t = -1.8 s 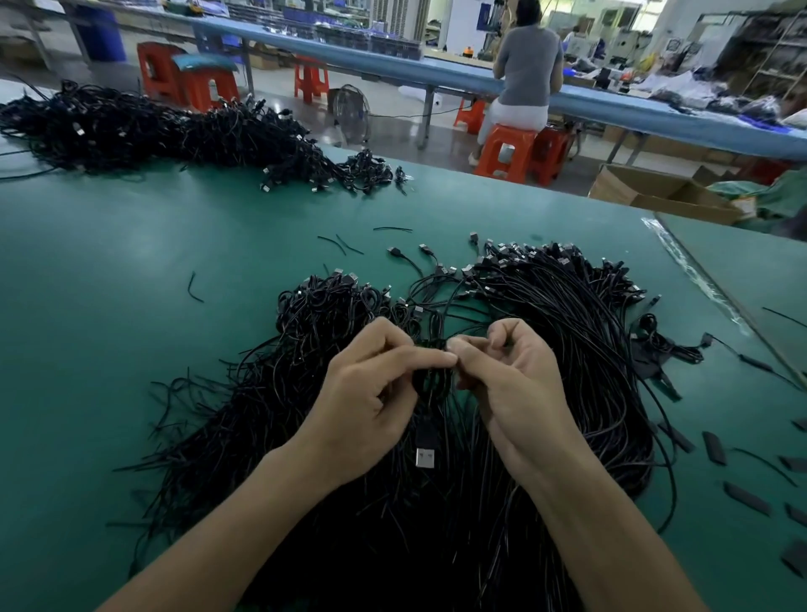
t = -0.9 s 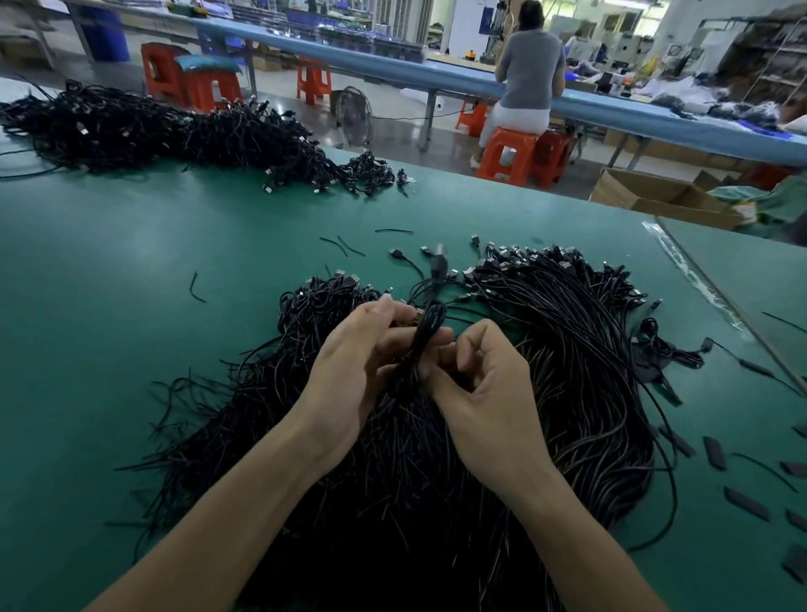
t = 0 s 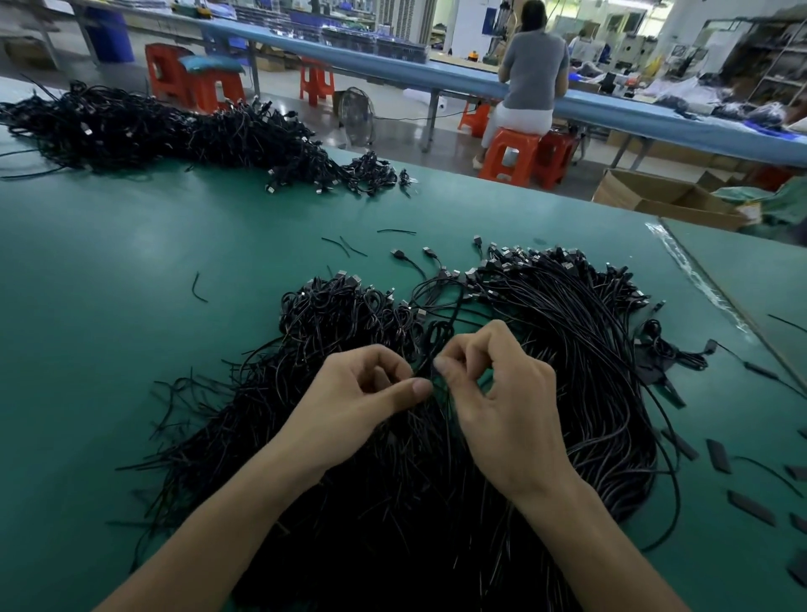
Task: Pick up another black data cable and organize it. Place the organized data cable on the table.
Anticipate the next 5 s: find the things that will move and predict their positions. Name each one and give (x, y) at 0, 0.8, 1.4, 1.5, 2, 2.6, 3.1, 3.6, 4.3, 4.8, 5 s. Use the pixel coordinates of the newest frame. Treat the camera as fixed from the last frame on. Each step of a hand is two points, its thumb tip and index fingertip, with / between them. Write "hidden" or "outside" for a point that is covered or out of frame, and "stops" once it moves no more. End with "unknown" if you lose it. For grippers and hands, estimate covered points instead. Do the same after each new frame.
black USB data cable: (434, 347) (432, 343) (366, 295) (365, 292) hidden hidden hidden hidden hidden hidden hidden
black USB data cable: hidden hidden hidden hidden (445, 328) (427, 286) (460, 322) (476, 295) (415, 373) (421, 386) (387, 357)
left hand: (434, 386)/(414, 391) (430, 383)/(428, 340) (386, 311)/(383, 304) (384, 304)/(379, 300) (439, 345)/(456, 358) (383, 207)/(373, 238) (446, 340)/(459, 311) (432, 299)/(423, 325) (403, 267)/(447, 300) (446, 335)/(436, 422) (413, 290)/(433, 343)
right hand: (441, 359)/(474, 376) (426, 385)/(466, 392) (492, 387)/(490, 396) (501, 374)/(490, 370) (411, 320)/(394, 312) (503, 324)/(484, 345) (453, 344)/(451, 319) (504, 334)/(495, 324) (431, 351)/(431, 398) (441, 327)/(449, 345) (440, 330)/(431, 367)

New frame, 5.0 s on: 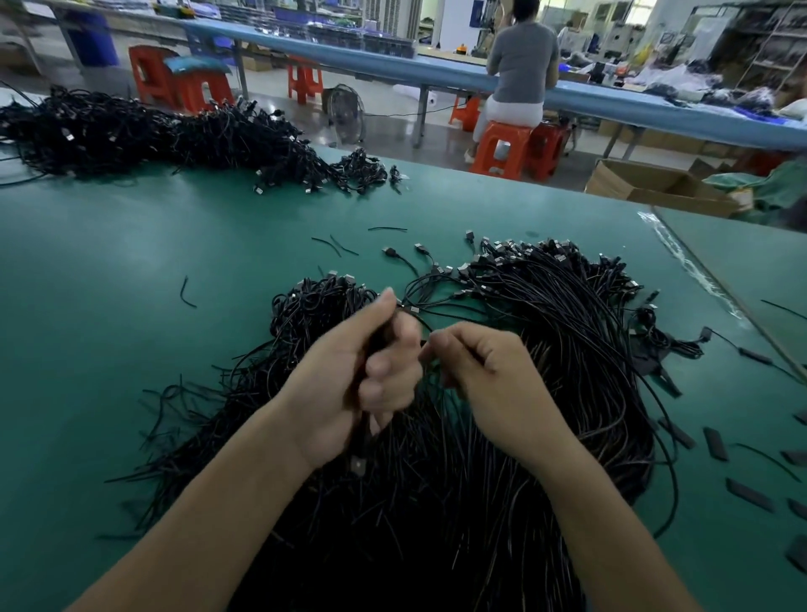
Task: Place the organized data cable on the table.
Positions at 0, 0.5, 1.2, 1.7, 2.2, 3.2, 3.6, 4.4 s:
black USB data cable: (375, 360) (397, 395) (398, 386) (369, 422) (396, 424) (419, 377) (406, 351) (394, 402)
left hand: (400, 290)/(421, 344) (419, 333)/(427, 414) (406, 330)/(422, 374) (432, 340)/(381, 400) (421, 318)/(459, 411) (425, 336)/(429, 364) (384, 293)/(445, 300) (408, 381)/(395, 409)
right hand: (429, 330)/(421, 368) (414, 344)/(427, 365) (411, 388)/(417, 418) (420, 374)/(437, 375) (404, 350)/(420, 356) (448, 342)/(422, 334) (418, 360)/(414, 357) (402, 367)/(403, 374)

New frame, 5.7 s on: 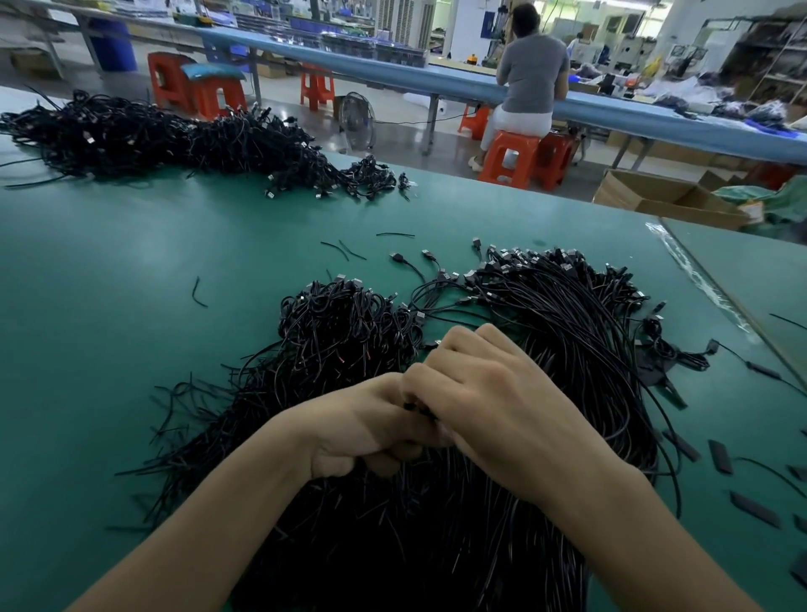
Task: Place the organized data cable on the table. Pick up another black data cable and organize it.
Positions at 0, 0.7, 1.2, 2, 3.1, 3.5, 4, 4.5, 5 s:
black USB data cable: (416, 410) (407, 397) (412, 395) (427, 343) (429, 330) (435, 422) (364, 299) (357, 299) hidden
left hand: (444, 437)/(432, 432) (444, 355)/(454, 359) (439, 363)/(452, 361) (401, 314)/(435, 306) (427, 343)/(436, 324) (414, 384)/(442, 374) (383, 310)/(360, 270) (355, 299)/(362, 293) (381, 302)/(383, 302)
right hand: (443, 397)/(426, 400) (449, 352)/(443, 356) (441, 363)/(436, 353) (439, 340)/(461, 348) (415, 359)/(462, 380) (426, 385)/(469, 386) (486, 408)/(505, 424) (497, 412)/(505, 415) (436, 391)/(450, 396)

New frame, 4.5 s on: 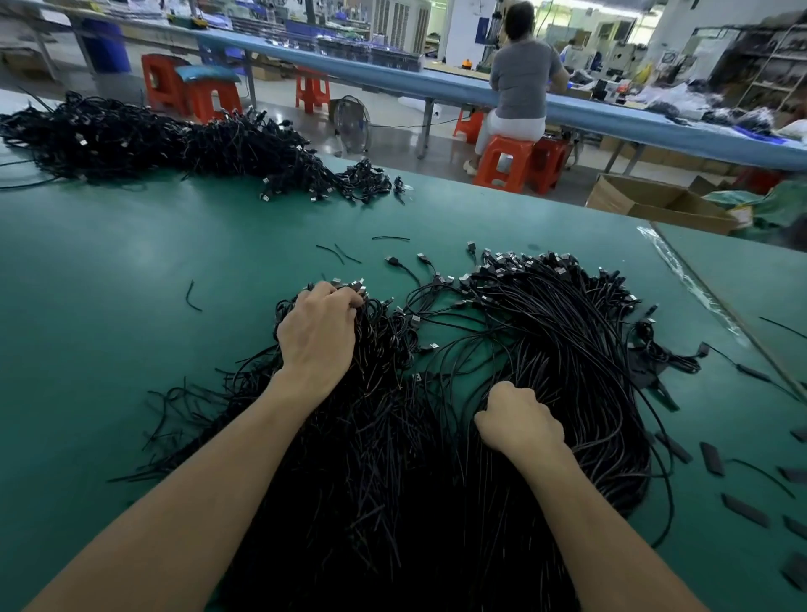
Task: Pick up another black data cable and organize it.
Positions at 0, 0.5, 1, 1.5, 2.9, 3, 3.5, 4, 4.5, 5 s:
black USB data cable: hidden hidden (438, 356) (377, 319) (436, 321) (443, 324) (393, 370) (395, 356) (416, 401) (364, 343)
left hand: (350, 303)/(358, 296) (376, 306)/(379, 306) (439, 359)/(456, 297) (421, 310)/(434, 316) (393, 259)/(458, 287) (391, 254)/(430, 326) (382, 278)/(431, 294) (419, 304)/(398, 379) (432, 326)/(439, 405) (358, 261)/(399, 290)
right hand: (492, 415)/(499, 418) (431, 395)/(445, 399) (446, 338)/(435, 360) (356, 367)/(382, 421) (463, 339)/(460, 372) (473, 341)/(468, 372) (403, 408)/(422, 438) (439, 337)/(433, 375) (426, 360)/(436, 376) (404, 378)/(385, 386)

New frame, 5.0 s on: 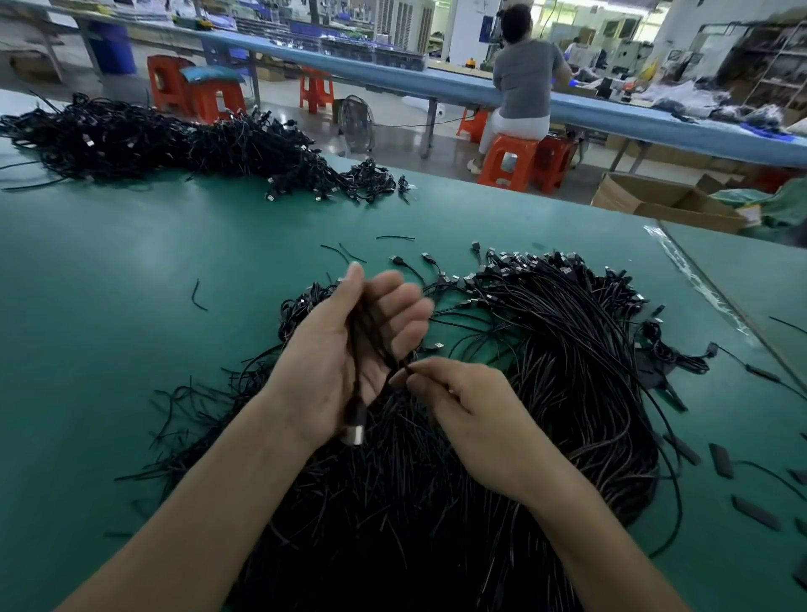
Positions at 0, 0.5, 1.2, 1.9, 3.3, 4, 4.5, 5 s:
black USB data cable: (369, 343) (423, 406) (387, 417) (406, 388) (381, 326) (415, 362) (398, 335) (384, 422)
left hand: (363, 260)/(405, 290) (443, 354)/(441, 456) (444, 355)/(400, 416) (418, 327)/(417, 408) (369, 292)/(384, 354) (400, 315)/(448, 315) (372, 289)/(425, 325) (408, 387)/(406, 406)
right hand: (410, 378)/(390, 387) (445, 389)/(450, 388) (432, 390)/(444, 387) (417, 377)/(438, 372) (425, 404)/(434, 418) (428, 360)/(432, 383) (412, 347)/(402, 356) (412, 382)/(406, 386)

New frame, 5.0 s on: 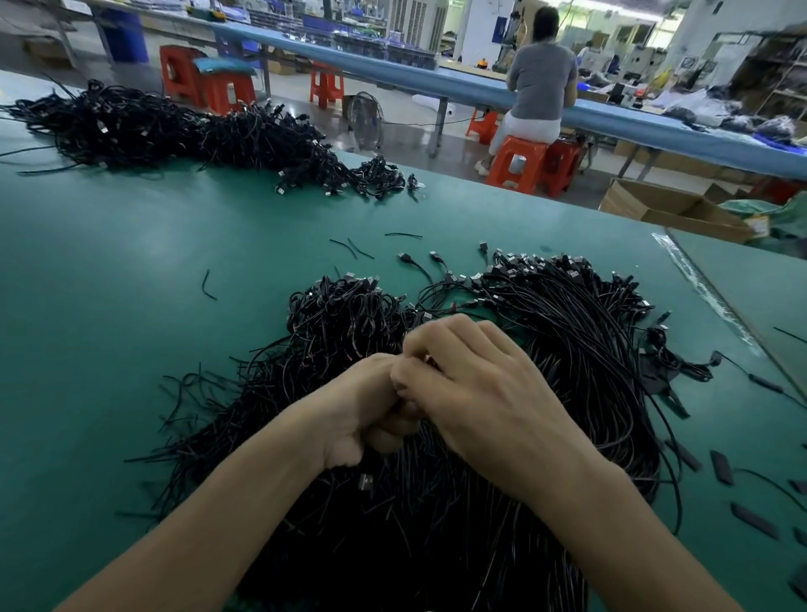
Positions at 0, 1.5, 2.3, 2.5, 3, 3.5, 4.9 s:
black USB data cable: (393, 414) (391, 441) (393, 444) (397, 442) (430, 389) (454, 337) (415, 384)
left hand: (416, 382)/(416, 400) (425, 441)/(432, 426) (427, 436)/(432, 425) (426, 434)/(428, 430) (446, 370)/(455, 367) (448, 341)/(456, 324) (441, 374)/(422, 369)
right hand: (423, 376)/(417, 379) (428, 418)/(420, 408) (427, 410)/(415, 401) (426, 404)/(417, 403) (452, 355)/(456, 356) (459, 339)/(452, 345) (439, 356)/(442, 357)

